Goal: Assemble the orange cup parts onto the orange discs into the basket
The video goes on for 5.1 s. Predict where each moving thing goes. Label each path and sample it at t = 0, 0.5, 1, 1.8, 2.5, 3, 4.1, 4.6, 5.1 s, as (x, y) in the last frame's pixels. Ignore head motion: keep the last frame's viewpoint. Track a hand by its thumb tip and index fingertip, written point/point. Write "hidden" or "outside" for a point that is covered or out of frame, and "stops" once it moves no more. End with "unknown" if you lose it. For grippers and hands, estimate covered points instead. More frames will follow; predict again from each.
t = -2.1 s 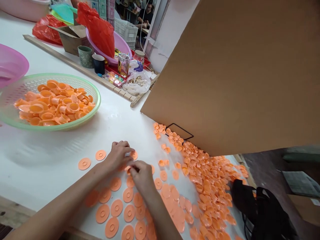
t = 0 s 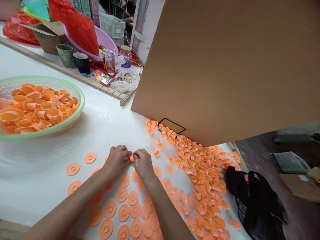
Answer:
orange disc: (130, 158) (131, 156) (133, 157) (121, 138) hidden hidden hidden hidden hidden
orange cup part: (133, 158) (133, 155) (134, 155) (122, 138) hidden hidden hidden hidden hidden
orange cup part: hidden hidden hidden hidden (155, 166) (146, 166) hidden hidden hidden
orange disc: (110, 160) (110, 160) (110, 160) (110, 160) (110, 160) (110, 160) (110, 160) (114, 156) (118, 153)
orange cup part: hidden hidden hidden hidden hidden hidden (162, 143) (117, 155) (119, 152)
left hand: (131, 158)/(132, 158) (131, 157)/(133, 158) (128, 155)/(129, 157) (122, 145)/(121, 145) unknown
right hand: (138, 155)/(133, 155) (135, 155)/(134, 157) (136, 154)/(133, 157) (155, 151)/(150, 145) (159, 166)/(157, 166) (149, 166)/(147, 166) (162, 142)/(160, 142) (119, 154)/(117, 155) (123, 151)/(121, 153)

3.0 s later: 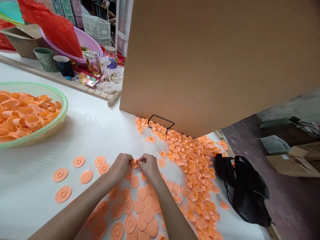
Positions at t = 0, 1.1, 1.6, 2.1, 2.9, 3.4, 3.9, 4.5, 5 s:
orange disc: (100, 161) (100, 161) (104, 156) (108, 154) (109, 155) hidden hidden hidden hidden
orange cup part: hidden (152, 139) (107, 155) (109, 153) (110, 154) hidden hidden hidden hidden
orange cup part: hidden hidden hidden hidden hidden (136, 148) (104, 169) (105, 166) hidden
left hand: (131, 165)/(133, 168) (42, 117)/(37, 111) (101, 159)/(106, 160) (103, 157)/(107, 154) (105, 155)/(108, 154) (19, 111)/(18, 106) (99, 171)/(97, 178) (100, 171)/(100, 172) outside
right hand: (140, 162)/(138, 163) (152, 138)/(150, 138) (109, 154)/(107, 156) (113, 151)/(111, 153) (125, 140)/(125, 141) (135, 147)/(135, 143) (108, 169)/(106, 170) (106, 169)/(104, 171) (165, 154)/(164, 151)

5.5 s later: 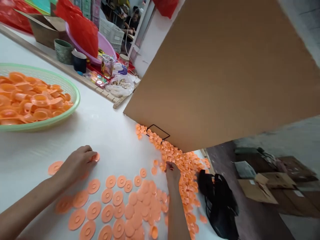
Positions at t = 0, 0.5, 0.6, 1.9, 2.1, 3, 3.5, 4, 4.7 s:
orange disc: (95, 157) (114, 160) (114, 160) (105, 149) hidden hidden hidden hidden hidden
orange cup part: (166, 167) (129, 157) (118, 159) (106, 150) hidden hidden hidden hidden hidden
orange disc: (84, 173) (84, 173) (84, 173) (84, 173) (84, 173) (103, 160) (104, 159) (84, 129) hidden
orange cup part: hidden hidden hidden hidden (157, 154) (111, 158) (106, 158) (86, 130) hidden
orange disc: (55, 168) (55, 168) (55, 168) (55, 168) (55, 168) (55, 168) (55, 168) (55, 168) (99, 161)
left hand: (96, 159)/(96, 162) (111, 162)/(113, 162) (112, 161)/(114, 162) (102, 146)/(100, 149) (33, 96)/(32, 97) (100, 162)/(103, 161) (102, 158)/(102, 159) (81, 129)/(80, 129) (95, 164)/(100, 161)
right hand: (168, 163)/(166, 162) (133, 157)/(132, 158) (122, 158)/(121, 159) unknown

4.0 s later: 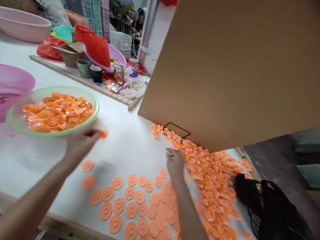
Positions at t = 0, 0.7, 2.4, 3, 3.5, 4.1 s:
orange disc: (87, 165) (118, 162) (131, 159) (86, 125) hidden hidden
orange cup part: hidden (151, 161) (133, 160) (88, 124) hidden hidden
orange cup part: hidden hidden hidden (177, 159) (180, 173) (167, 168)
left hand: (99, 133)/(99, 133) (115, 164)/(119, 162) (130, 156)/(132, 158) (98, 131)/(97, 132) unknown
right hand: (165, 154)/(163, 151) (162, 151)/(162, 151) (133, 167)/(128, 166) (179, 158)/(176, 154) (181, 171)/(181, 172) (172, 169)/(170, 168)

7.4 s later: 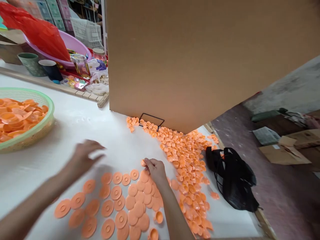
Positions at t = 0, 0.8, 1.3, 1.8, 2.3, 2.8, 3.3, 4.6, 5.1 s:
orange disc: (134, 175) (135, 162) (134, 159) hidden hidden hidden hidden hidden hidden
orange cup part: (143, 163) (138, 161) (135, 159) hidden hidden hidden hidden hidden hidden
orange disc: hidden hidden hidden (107, 177) (112, 171) (119, 166) (119, 166) (124, 165) (87, 134)
orange cup part: hidden hidden hidden hidden (135, 150) (133, 156) (133, 156) (123, 163) (84, 133)
right hand: (145, 159)/(143, 166) (141, 162)/(140, 163) (140, 159)/(138, 162) (165, 156)/(165, 157) (160, 150)/(159, 147) (130, 154)/(130, 152) (140, 154)/(135, 150) (126, 163)/(122, 165) (144, 148)/(147, 147)

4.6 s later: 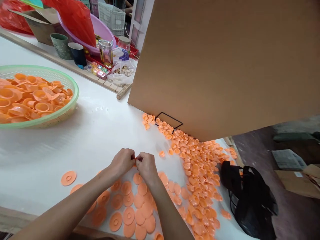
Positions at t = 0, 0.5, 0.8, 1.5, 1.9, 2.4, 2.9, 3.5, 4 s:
orange disc: (134, 161) (105, 124) hidden hidden hidden hidden hidden hidden hidden
orange cup part: (136, 160) (105, 122) hidden hidden hidden hidden hidden hidden hidden
orange disc: hidden hidden (136, 177) (140, 171) (142, 171) (79, 113) hidden hidden hidden
orange cup part: hidden hidden (160, 155) (143, 171) (144, 171) (80, 112) hidden hidden hidden
orange cup part: hidden hidden hidden hidden hidden (166, 146) (134, 164) (124, 157) (126, 161)
left hand: (130, 159)/(132, 162) (98, 125)/(102, 127) (47, 87)/(43, 77) (140, 173)/(139, 174) (137, 170)/(142, 172) (76, 115)/(83, 113) (118, 163)/(122, 157) (121, 158)/(124, 157) (122, 160)/(124, 161)
right hand: (138, 160)/(134, 162) (159, 149)/(161, 148) (161, 156)/(159, 156) (146, 172)/(145, 173) (146, 173)/(144, 176) (169, 145)/(167, 143) (135, 161)/(135, 163) (129, 159)/(127, 161) (127, 157)/(129, 160)

